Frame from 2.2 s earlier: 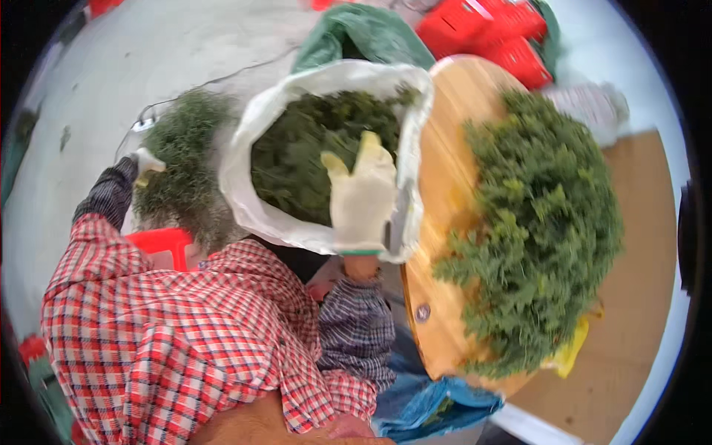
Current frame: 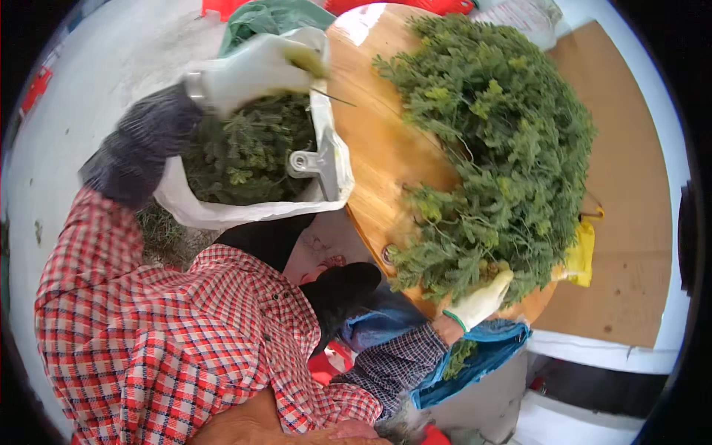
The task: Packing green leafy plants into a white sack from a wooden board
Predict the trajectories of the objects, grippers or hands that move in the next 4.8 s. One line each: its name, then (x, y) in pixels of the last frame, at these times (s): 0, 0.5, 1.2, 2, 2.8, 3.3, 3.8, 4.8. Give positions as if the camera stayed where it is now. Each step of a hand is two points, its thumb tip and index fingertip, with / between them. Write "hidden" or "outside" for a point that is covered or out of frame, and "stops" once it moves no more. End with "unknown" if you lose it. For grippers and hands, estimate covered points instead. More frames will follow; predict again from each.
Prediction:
thin bare stem: (330, 97) (166, 117) hidden hidden hidden hidden hidden hidden
green leafy sprig: hidden hidden hidden (437, 186) (466, 188) (399, 173) (373, 198) (381, 210)
left hand: (299, 86)/(309, 78) (187, 103)/(182, 106) (355, 92)/(362, 83) (434, 149)/(435, 142) (527, 184)/(512, 171) (396, 110)/(395, 110) (372, 154)/(370, 149) (414, 193)/(406, 179)
right hand: (513, 275)/(502, 264) (479, 260)/(485, 257) (480, 249)/(473, 236) (505, 259)/(496, 251) (438, 212)/(468, 212) (498, 251)/(509, 255) (456, 218)/(468, 208) (355, 218)/(370, 211)

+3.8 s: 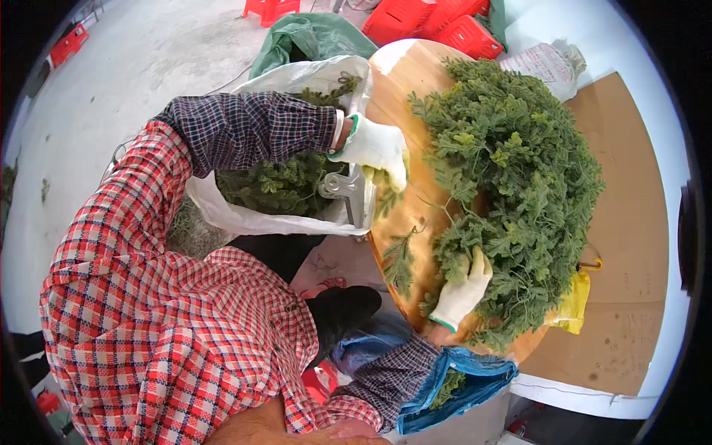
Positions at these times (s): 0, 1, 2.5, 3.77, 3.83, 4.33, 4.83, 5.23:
green leafy sprig: (395, 231) (400, 243) (379, 310) (424, 248) (403, 249) (345, 363) (267, 161) hidden
left hand: (401, 191)/(399, 186) (432, 232)/(425, 218) (363, 300)/(365, 274) (411, 258)/(405, 236) (388, 261)/(380, 238) (243, 250)/(264, 251) (173, 208)/(167, 193) (225, 104)/(226, 98)
right hand: (464, 260)/(475, 252) (377, 246)/(391, 242) (382, 327)/(388, 328) (406, 262)/(416, 246) (398, 262)/(406, 246) (357, 356)/(353, 359) (264, 177)/(298, 133) (460, 275)/(470, 272)

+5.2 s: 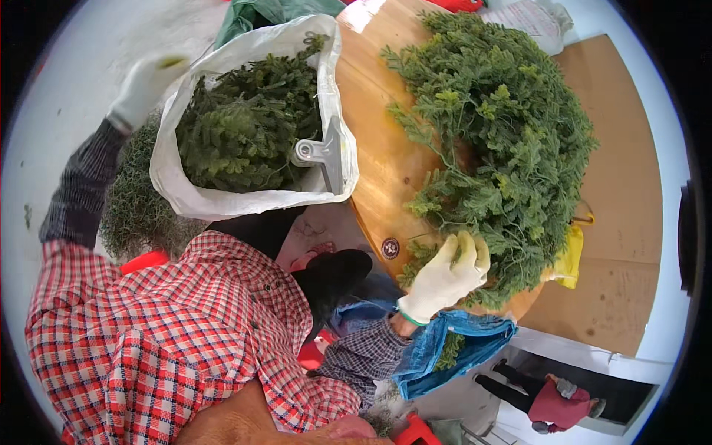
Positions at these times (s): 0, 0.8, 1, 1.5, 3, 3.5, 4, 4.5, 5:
branched green leafy sprig: (439, 195) (459, 217) (465, 175) (393, 147) (376, 116) (379, 110) (392, 127) (399, 143) (395, 144)
left hand: (183, 68)/(185, 63) (451, 209)/(439, 194) (458, 145)/(448, 141) (423, 124)/(418, 136) (381, 69)/(380, 84) (377, 64)/(381, 76) (385, 90)/(387, 104) (382, 123)/(371, 134) (391, 121)/(383, 133)
right hand: (452, 237)/(462, 233) (444, 247)/(468, 241) (451, 255)/(460, 251) (480, 222)/(489, 222) (448, 191)/(454, 187) (468, 187)/(471, 185) (430, 146)/(437, 136) (431, 164)/(437, 157) (424, 165)/(446, 157)

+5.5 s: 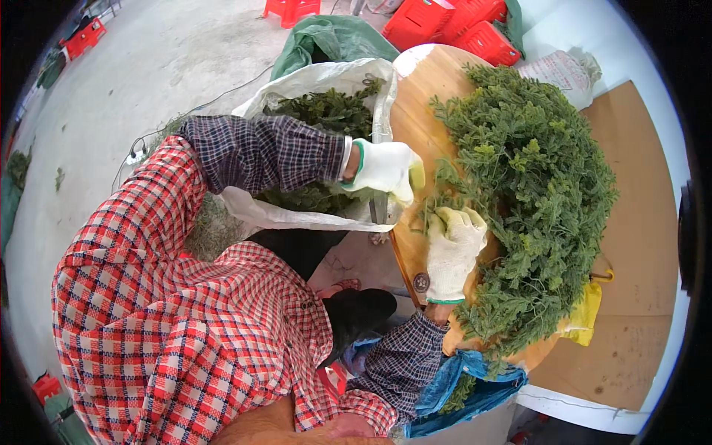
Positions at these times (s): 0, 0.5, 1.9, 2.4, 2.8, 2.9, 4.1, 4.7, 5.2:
branched green leafy sprig: (436, 200) (438, 199) (426, 237) (433, 288) (459, 284) (440, 277) (385, 262) (383, 339) hidden
left hand: (408, 207)/(412, 193) (415, 212)/(411, 194) (461, 224)/(480, 214) (437, 270)/(423, 280) (482, 256)/(466, 267) (485, 250)/(470, 259) (367, 260)/(353, 267) (239, 133)/(251, 127) (172, 191)/(168, 183)
right hand: (436, 222)/(440, 213) (435, 218)/(439, 208) (415, 242)/(429, 228) (367, 304)/(347, 305) (378, 409)/(378, 400) (407, 414)/(407, 406) (382, 268)/(391, 259) (396, 317)/(389, 312) (273, 134)/(312, 94)

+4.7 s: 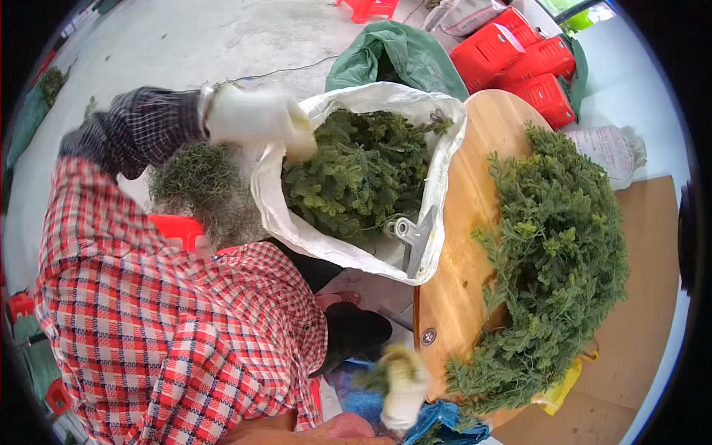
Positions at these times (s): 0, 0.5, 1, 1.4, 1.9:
long green leafy sprig: (493, 267) (493, 267) (493, 267) (474, 305) (485, 297)
left hand: (286, 149)/(300, 145) (201, 172)/(199, 161) (433, 158)/(437, 151) (490, 302)/(503, 291) (471, 252)/(476, 242)
right hand: (392, 361)/(387, 354) (322, 167)/(373, 135) (477, 297)/(487, 303) (443, 308)/(450, 310) (469, 355)/(476, 355)

